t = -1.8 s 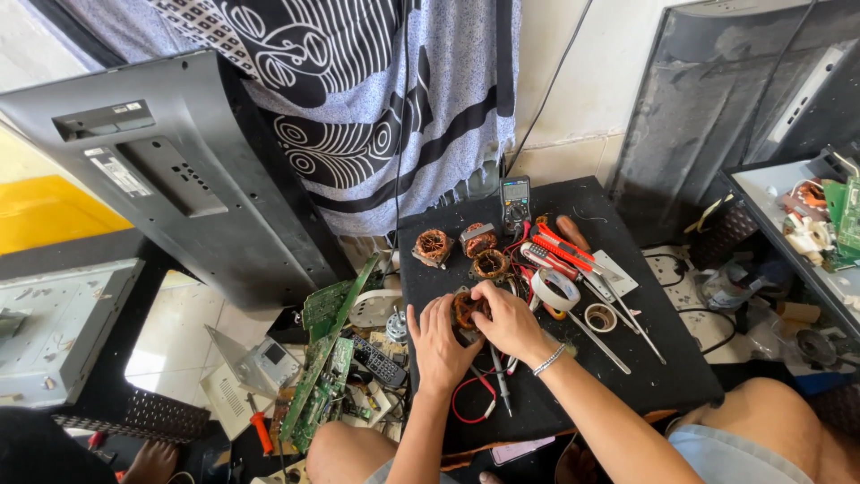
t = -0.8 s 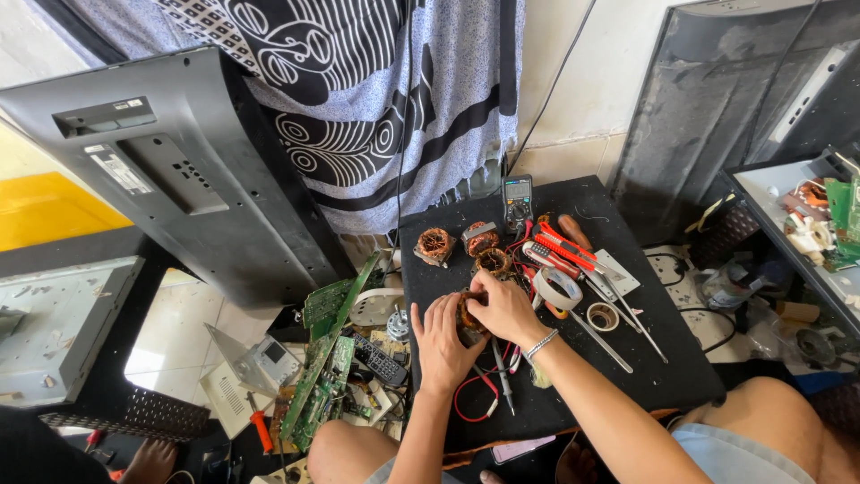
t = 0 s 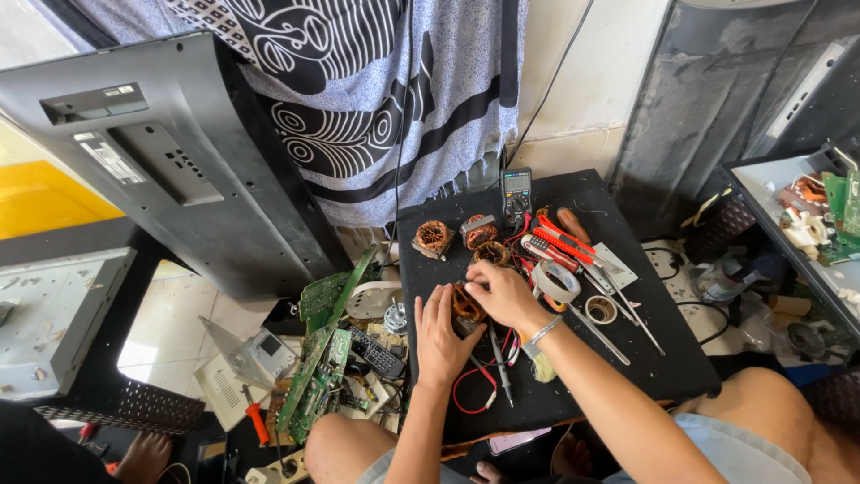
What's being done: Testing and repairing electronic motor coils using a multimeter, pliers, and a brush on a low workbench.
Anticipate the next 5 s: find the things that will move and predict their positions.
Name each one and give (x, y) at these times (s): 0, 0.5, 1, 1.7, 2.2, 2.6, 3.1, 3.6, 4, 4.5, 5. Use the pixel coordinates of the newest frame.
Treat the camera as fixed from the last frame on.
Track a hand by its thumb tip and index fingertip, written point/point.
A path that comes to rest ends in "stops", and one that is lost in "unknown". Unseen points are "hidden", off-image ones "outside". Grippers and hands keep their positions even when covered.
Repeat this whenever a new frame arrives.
left hand: (483, 330)/(450, 286) (484, 334)/(449, 288) (484, 328)/(447, 285) (482, 327)/(445, 286) (481, 326)/(444, 286) (483, 326)/(445, 287) (484, 332)/(453, 285) (486, 332)/(463, 291) (486, 332)/(448, 288) (477, 330)/(445, 285) (475, 320)/(431, 288)
right hand: (474, 286)/(472, 282) (476, 307)/(480, 311) (486, 310)/(485, 298) (481, 319)/(488, 308) (483, 315)/(489, 300) (473, 306)/(478, 283) (473, 294)/(474, 286) (475, 286)/(478, 292) (480, 288)/(479, 277) (482, 322)/(472, 285) (486, 308)/(475, 277)

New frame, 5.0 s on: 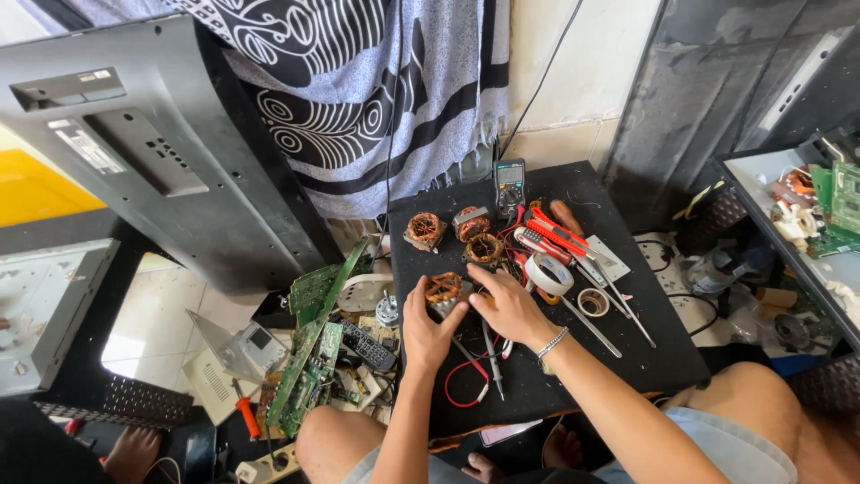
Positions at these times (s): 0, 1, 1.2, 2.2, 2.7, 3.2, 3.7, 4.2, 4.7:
copper-wound motor stator with cross-tied coils: (443, 292) (438, 292) (439, 293) (434, 292) (433, 291) (429, 294) (430, 294) (423, 291) (432, 288)
left hand: (466, 310)/(423, 278) (440, 290)/(423, 279) (417, 275)/(426, 286) (404, 275)/(433, 287) (409, 276)/(436, 291) (398, 280)/(439, 292) (398, 282)/(441, 292) (423, 287)/(402, 269) (455, 310)/(400, 269)
right hand: (478, 298)/(467, 267) (464, 301)/(462, 269) (451, 313)/(447, 272) (451, 306)/(450, 270) (453, 291)/(452, 280) (456, 300)/(445, 274) (455, 298)/(456, 292) (484, 315)/(484, 291) (489, 325)/(487, 301)

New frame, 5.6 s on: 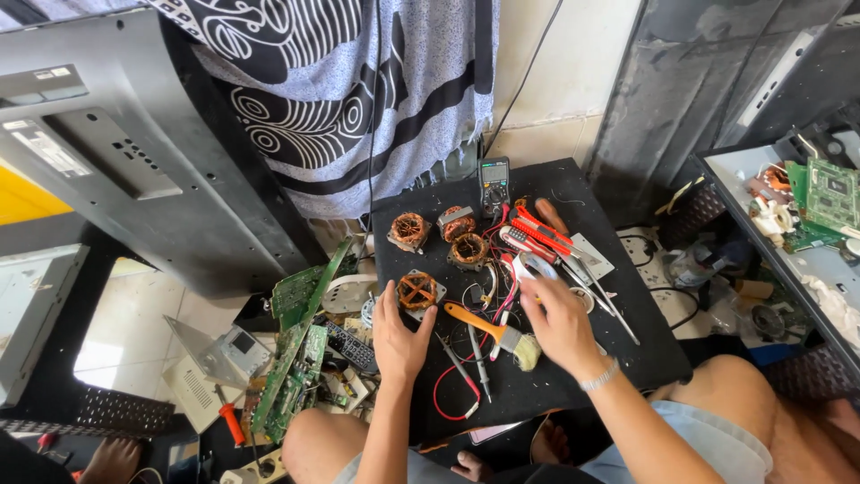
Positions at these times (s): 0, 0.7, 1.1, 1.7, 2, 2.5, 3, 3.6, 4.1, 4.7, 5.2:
long thin wire strand: hidden (510, 212) (487, 254) (408, 295) (394, 307) (380, 323) (257, 309) (332, 350) (379, 339) (493, 305) (494, 299)
left hand: (434, 307)/(390, 279) (427, 302)/(386, 279) (484, 291)/(454, 247) (273, 290)/(309, 313) (193, 321)/(235, 344) (105, 419)/(143, 401) (243, 307)/(276, 341) (87, 427)/(143, 428) (102, 432)/(166, 423) (480, 315)/(489, 315) (505, 314)/(499, 298)
right hand: (520, 295)/(515, 282) (509, 210)/(512, 211) (487, 252)/(488, 254) (524, 297)/(521, 307) (559, 279)/(557, 294) (615, 254)/(619, 273) (467, 330)/(468, 270) (531, 292)/(551, 304) (549, 271)/(555, 270) (514, 296)/(503, 279) (498, 297)/(495, 293)

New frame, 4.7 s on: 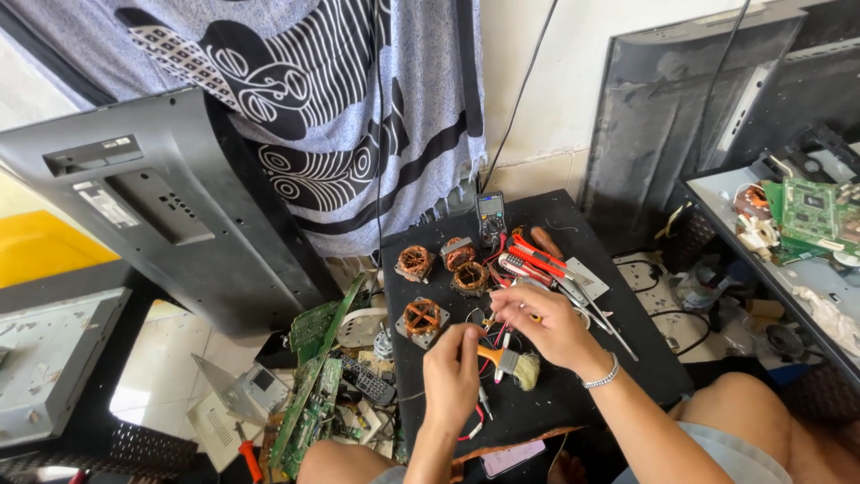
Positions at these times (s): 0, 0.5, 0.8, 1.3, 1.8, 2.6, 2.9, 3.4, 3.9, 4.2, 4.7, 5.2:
long thin wire strand: (484, 324) (486, 320) (486, 318) (485, 320) (482, 327) (461, 326) (460, 326) (436, 324) (496, 329) (502, 309) (471, 310) (419, 364)
left hand: (473, 333)/(482, 334) (496, 332)/(491, 319) (495, 330)/(494, 331) (454, 323)/(462, 332) (434, 312)/(433, 347) (446, 306)/(430, 322) (437, 304)/(427, 331) (367, 299)/(376, 280) (489, 352)/(499, 359) (457, 357)/(457, 390) (423, 341)/(439, 347) (377, 306)/(385, 306)
right hand: (502, 315)/(492, 300) (490, 317)/(487, 314) (493, 316)/(485, 308) (502, 317)/(503, 306) (509, 312)/(509, 310) (479, 336)/(479, 351) (475, 337)/(475, 351) (503, 337)/(522, 363) (526, 287)/(520, 292) (560, 261)/(558, 261) (523, 287)/(515, 284) (449, 397)/(443, 415)

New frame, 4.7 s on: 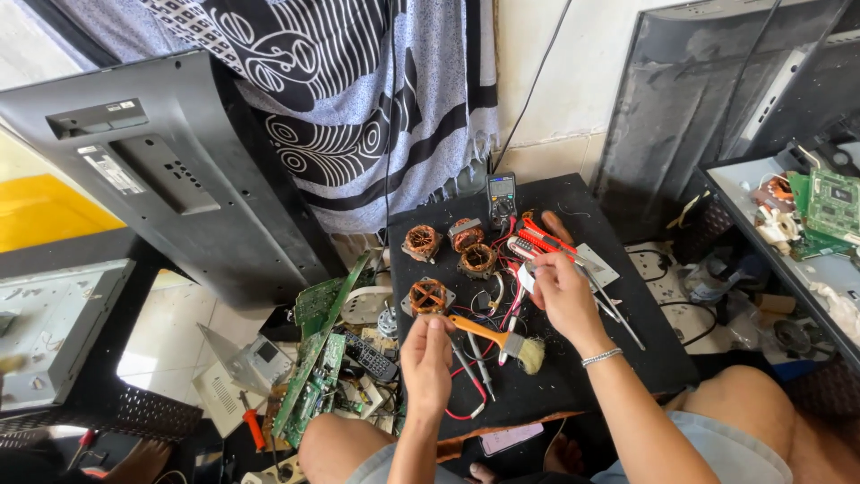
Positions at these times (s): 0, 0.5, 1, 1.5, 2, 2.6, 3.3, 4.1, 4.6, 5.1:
long thin wire strand: (486, 293) (433, 344) (395, 325) (532, 285) (495, 295) (482, 294) (487, 295) (484, 299) (496, 305) (493, 305)
left hand: (437, 322)/(453, 329) (392, 284)/(401, 285) (214, 346)/(233, 347) (310, 313)/(284, 301) (495, 305)/(495, 296) (468, 303)/(477, 305) (481, 308)/(491, 310) (490, 314)/(494, 316) (494, 315)/(498, 321) (485, 315)/(491, 319)
right hand: (541, 272)/(532, 268) (462, 379)/(455, 396) (576, 293)/(567, 302) (548, 294)/(536, 283) (500, 303)/(493, 295) (494, 299)/(491, 300) (496, 300)/(494, 301) (498, 297)/(491, 291) (507, 288)/(506, 300) (500, 296)/(499, 299)

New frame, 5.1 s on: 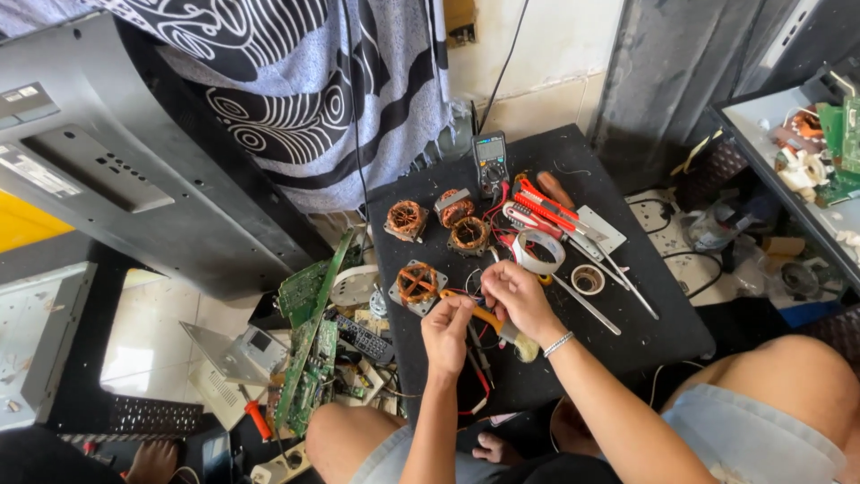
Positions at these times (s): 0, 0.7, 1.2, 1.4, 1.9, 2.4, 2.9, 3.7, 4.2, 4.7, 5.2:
long thin wire strand: (477, 290) (475, 283) (478, 286) (476, 286) (479, 289) (474, 290) (483, 279) (481, 281) (503, 272) (455, 289) (478, 305)
left hand: (469, 303)/(476, 306) (456, 300)/(463, 298) (472, 304)/(472, 301) (470, 301)/(472, 300) (466, 303)/(471, 306) (468, 312)/(473, 312) (463, 311)/(467, 309) (475, 295)/(477, 294) (457, 301)/(463, 301) (463, 304)/(469, 305) (449, 354)/(453, 360)
right hand: (484, 279)/(483, 283) (495, 272)/(491, 274) (487, 275)/(482, 283) (491, 271)/(485, 283) (498, 268)/(497, 281) (498, 272)/(497, 276) (510, 259)/(510, 260) (491, 267)/(490, 270) (558, 226)/(557, 225) (464, 296)/(454, 290) (523, 234)/(515, 239)

